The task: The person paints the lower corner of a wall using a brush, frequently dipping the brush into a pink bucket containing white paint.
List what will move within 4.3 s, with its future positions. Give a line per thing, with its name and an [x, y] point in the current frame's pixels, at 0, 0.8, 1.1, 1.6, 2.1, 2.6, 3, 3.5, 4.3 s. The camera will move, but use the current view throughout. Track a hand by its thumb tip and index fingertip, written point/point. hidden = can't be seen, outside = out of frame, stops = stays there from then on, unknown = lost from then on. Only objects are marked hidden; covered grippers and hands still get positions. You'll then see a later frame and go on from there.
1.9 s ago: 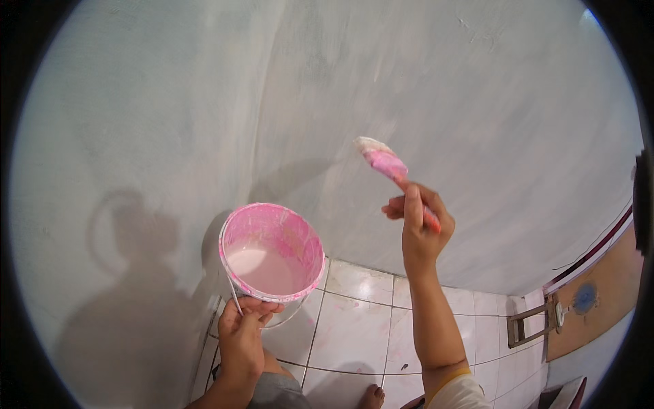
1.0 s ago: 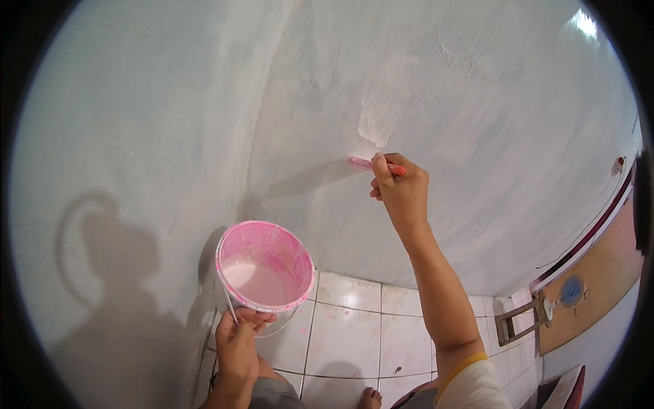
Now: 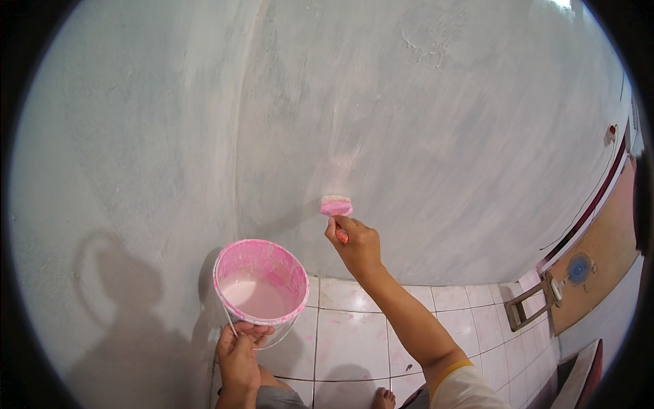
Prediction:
pink paintbrush with orange handle: [336, 214] [343, 182] [311, 278] [301, 282] [307, 278] [312, 243] [302, 281] [311, 277] [327, 265]
left hand: [247, 330]/[250, 326] [245, 339]/[245, 326] [242, 343]/[238, 328] [237, 337]/[233, 315] [240, 336]/[237, 317] [237, 337]/[235, 318] [241, 340]/[236, 317] [246, 335]/[244, 319] [244, 343]/[240, 319]
right hand: [335, 219]/[338, 214] [335, 203]/[341, 194] [307, 288]/[311, 284] [298, 286]/[300, 285] [303, 286]/[306, 283] [308, 252]/[312, 248] [300, 286]/[302, 284] [308, 285]/[310, 282] [324, 273]/[326, 271]

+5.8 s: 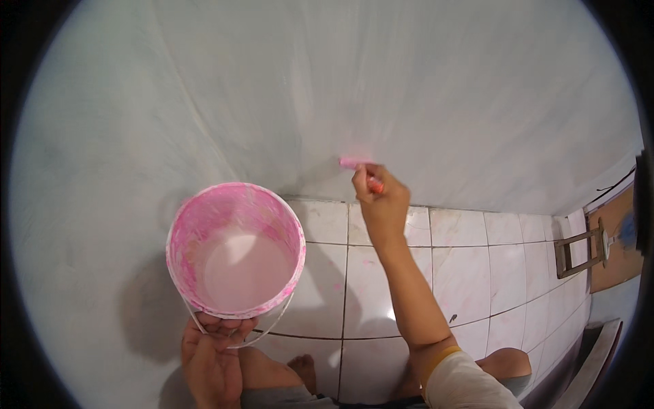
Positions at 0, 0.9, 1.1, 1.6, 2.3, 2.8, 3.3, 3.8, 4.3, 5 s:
pink paint bucket: [236, 251] [235, 253] [233, 254] [233, 253] [233, 253] [238, 252] [239, 251] [236, 249] [227, 249] [285, 258]
pink paintbrush with orange handle: [361, 170] [389, 180] [359, 212] outside [426, 95] outside hidden outside [360, 111] [301, 231]
left hand: [224, 340]/[221, 313] [223, 334]/[218, 313] [218, 332]/[215, 312] [219, 333]/[216, 312] [217, 318]/[219, 310] [221, 315]/[224, 307] [222, 311]/[225, 304] [224, 312]/[225, 304] [216, 331]/[212, 309] [261, 321]/[263, 321]
right hand: [359, 170]/[362, 173] [390, 192]/[389, 189] [357, 213]/[361, 214] outside [478, 104]/[459, 95] outside unknown

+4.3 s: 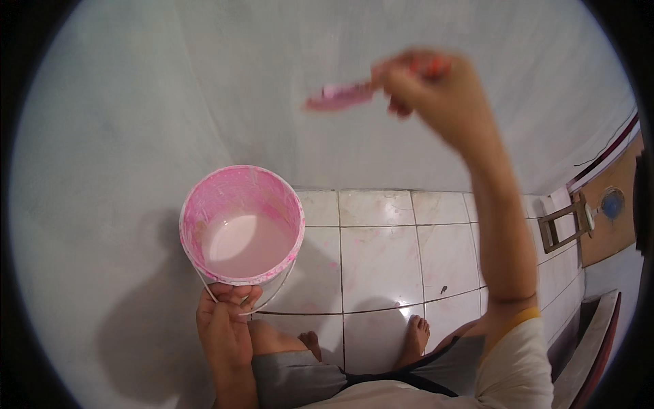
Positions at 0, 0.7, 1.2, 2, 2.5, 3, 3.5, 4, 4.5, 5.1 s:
pink paint bucket: [242, 225] [299, 227] [281, 225] [271, 243] [263, 249] [261, 246] [257, 247] [255, 247] [257, 248] [267, 245]
pink paintbrush with orange handle: [363, 90] [313, 200] [314, 203] [328, 180] [321, 217] [320, 202] [315, 212] [311, 211] [309, 211] [357, 208]
left hand: [234, 307]/[230, 285] [280, 289]/[281, 289] [271, 290]/[273, 280] [274, 308]/[267, 294] [257, 318]/[247, 296] [253, 315]/[249, 294] [254, 316]/[247, 293] [253, 315]/[250, 296] [253, 318]/[251, 298] [261, 318]/[256, 297]
right hand: [389, 73]/[386, 81] [309, 193]/[324, 202] [343, 166]/[338, 191] [368, 183]/[351, 182] [322, 233]/[320, 229] [318, 213]/[318, 211] [312, 220]/[312, 222] [309, 223]/[310, 222] [313, 219]/[310, 223] [353, 214]/[355, 216]

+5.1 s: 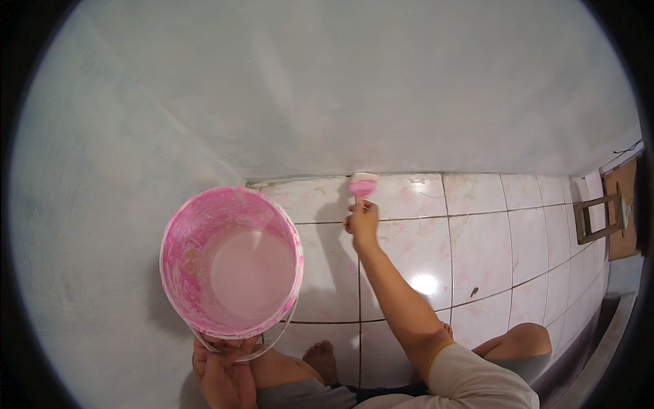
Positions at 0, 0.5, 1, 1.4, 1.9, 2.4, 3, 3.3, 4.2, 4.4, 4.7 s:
pink paint bucket: [232, 263] [234, 261] [243, 256] [254, 257] [266, 260] [255, 260] [235, 262] [243, 257] [221, 263] [223, 259] [212, 264]
pink paintbrush with orange handle: [362, 191] [352, 190] [453, 189] [384, 190] [481, 189] [400, 188] [418, 182] [403, 186] [358, 202] [348, 191] [333, 187]
left hand: [229, 354]/[221, 330] [234, 353]/[224, 325] [237, 353]/[230, 324] [253, 347]/[245, 316] [262, 346]/[255, 314] [251, 353]/[241, 321] [236, 353]/[224, 323] [234, 351]/[223, 321] [226, 351]/[215, 324] [225, 348]/[218, 324] [214, 350]/[205, 326]
right hand: [357, 200]/[360, 201] [355, 197]/[353, 198] [452, 195]/[446, 196] [393, 197]/[386, 203] [480, 193]/[476, 194] [402, 200]/[400, 199] [424, 197]/[418, 199] [410, 195]/[405, 195] [362, 211]/[363, 210] [350, 198]/[350, 199] [338, 205]/[337, 202]

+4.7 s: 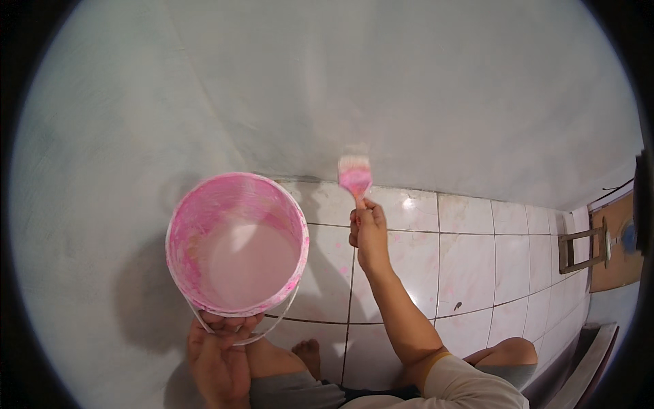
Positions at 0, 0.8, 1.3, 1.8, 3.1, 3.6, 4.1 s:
pink paint bucket: [237, 244] [235, 247] [232, 248] [234, 250] [245, 252] [263, 251] [262, 255]
pink paintbrush with orange handle: [357, 187] [326, 196] [362, 48] [353, 195] [442, 150] [414, 195] [500, 193]
left hand: [227, 337]/[220, 310] [225, 340]/[219, 317] [225, 339]/[218, 318] [228, 341]/[220, 317] [237, 344]/[231, 314] [244, 347]/[237, 315] [239, 344]/[236, 315]
right hand: [360, 204]/[358, 201] [326, 205]/[324, 207] [404, 91]/[370, 83] [354, 205]/[355, 205] [460, 183]/[442, 163] [414, 201]/[417, 206] [511, 221]/[498, 203]

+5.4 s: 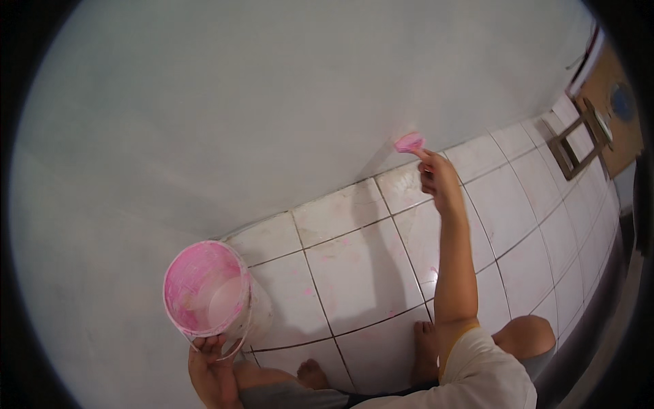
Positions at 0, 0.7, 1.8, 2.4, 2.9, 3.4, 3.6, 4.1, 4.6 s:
pink paint bucket: [213, 291] [202, 293] [201, 290] [266, 299] [255, 298] [249, 298] [249, 296] [263, 297] [268, 311]
pink paintbrush with orange handle: [414, 147] [296, 165] [280, 222] [275, 291] [264, 289] [267, 289] [268, 290] [256, 263] [280, 240]
left hand: [204, 350]/[202, 334] [210, 352]/[204, 338] [213, 347]/[207, 334] [265, 328]/[267, 324] [256, 336]/[257, 330] [251, 335]/[254, 330] [253, 333]/[254, 328] [263, 334]/[261, 330] [264, 346]/[264, 340]
right hand: [428, 155]/[417, 153] [312, 175]/[303, 172] [292, 224]/[293, 215] [288, 290]/[280, 284] [277, 287]/[272, 279] [279, 282]/[279, 277] [287, 282]/[285, 278] [282, 280]/[272, 271] [285, 244]/[285, 253]

